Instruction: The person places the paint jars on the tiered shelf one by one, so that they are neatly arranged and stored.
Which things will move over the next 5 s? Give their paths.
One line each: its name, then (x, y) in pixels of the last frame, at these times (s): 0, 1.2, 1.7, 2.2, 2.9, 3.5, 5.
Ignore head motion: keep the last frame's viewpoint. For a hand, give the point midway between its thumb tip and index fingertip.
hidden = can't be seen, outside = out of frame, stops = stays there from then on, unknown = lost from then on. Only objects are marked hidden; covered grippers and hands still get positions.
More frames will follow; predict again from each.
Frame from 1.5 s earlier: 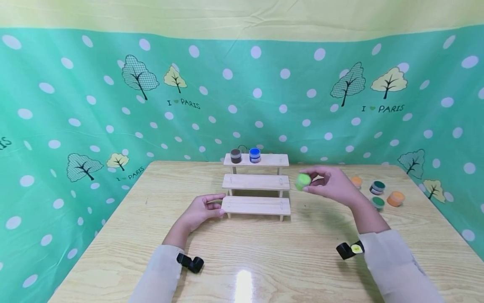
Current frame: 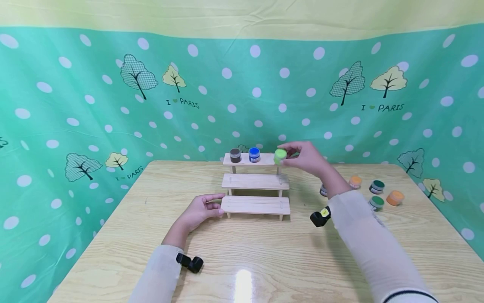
right hand: (277, 156) (275, 153) (280, 152) (287, 160) (303, 168) (319, 177) (327, 187)

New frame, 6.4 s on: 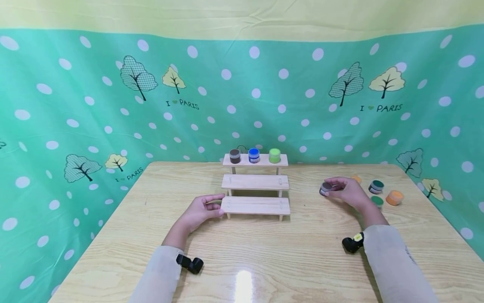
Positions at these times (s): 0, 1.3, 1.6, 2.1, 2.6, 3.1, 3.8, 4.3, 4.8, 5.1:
gray-lidded paint jar: (325, 189) (315, 181) (309, 178) (299, 176) (285, 175) (271, 176) (254, 175) (243, 177) (236, 178) (234, 178)
right hand: (324, 188) (313, 179) (307, 178) (297, 176) (283, 176) (268, 176) (249, 176) (239, 176) (231, 178) (230, 178)

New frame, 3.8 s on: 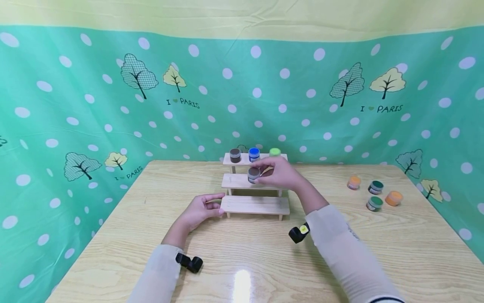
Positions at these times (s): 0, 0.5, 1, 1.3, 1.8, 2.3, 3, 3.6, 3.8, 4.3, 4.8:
gray-lidded paint jar: (254, 175) (244, 176) (236, 177) stops
right hand: (250, 175) (239, 175) (231, 177) (230, 178) (230, 177) (238, 176) (254, 179) (267, 183) (275, 184) (294, 187) (317, 190)

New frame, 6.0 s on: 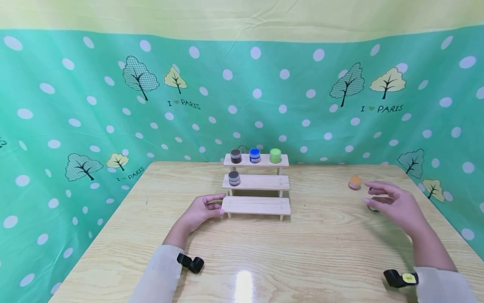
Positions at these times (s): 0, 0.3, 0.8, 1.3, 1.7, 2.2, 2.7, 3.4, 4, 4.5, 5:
green-lidded paint jar: (374, 206) (374, 206) (374, 206) (376, 204) (375, 204) (367, 197) (357, 193) (339, 189) (321, 186) (304, 184) (288, 182)
right hand: (366, 193) (373, 194) (377, 198) (376, 202) (373, 202) (365, 196) (357, 191) (338, 188) (320, 185) (302, 184) (286, 182)

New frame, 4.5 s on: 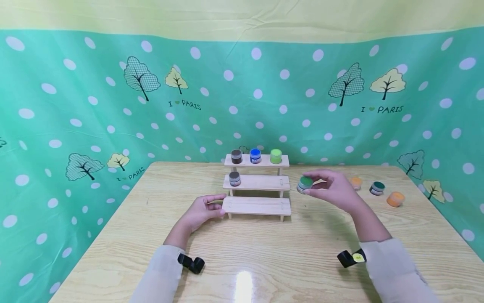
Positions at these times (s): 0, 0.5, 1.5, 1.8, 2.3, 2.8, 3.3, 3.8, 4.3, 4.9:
green-lidded paint jar: (305, 184) (289, 182) (262, 179) (260, 180) stops
right hand: (302, 184) (286, 182) (259, 178) (257, 179) (254, 179) (259, 179) (271, 177) (286, 179) (301, 183) (320, 181)

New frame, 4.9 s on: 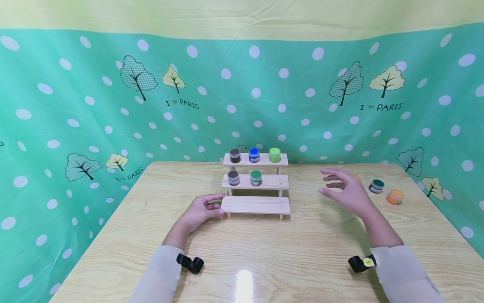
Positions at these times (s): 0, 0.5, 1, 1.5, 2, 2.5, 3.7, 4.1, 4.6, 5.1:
solid orange paint jar: (395, 197) (395, 197) (395, 197) (395, 197) (395, 197) (395, 197) (394, 197) (394, 197) (387, 192) (372, 189)
right hand: (319, 180) (338, 182) (358, 182) (377, 185) (393, 185) (403, 190) (395, 192) (396, 194) (388, 189) (372, 186)

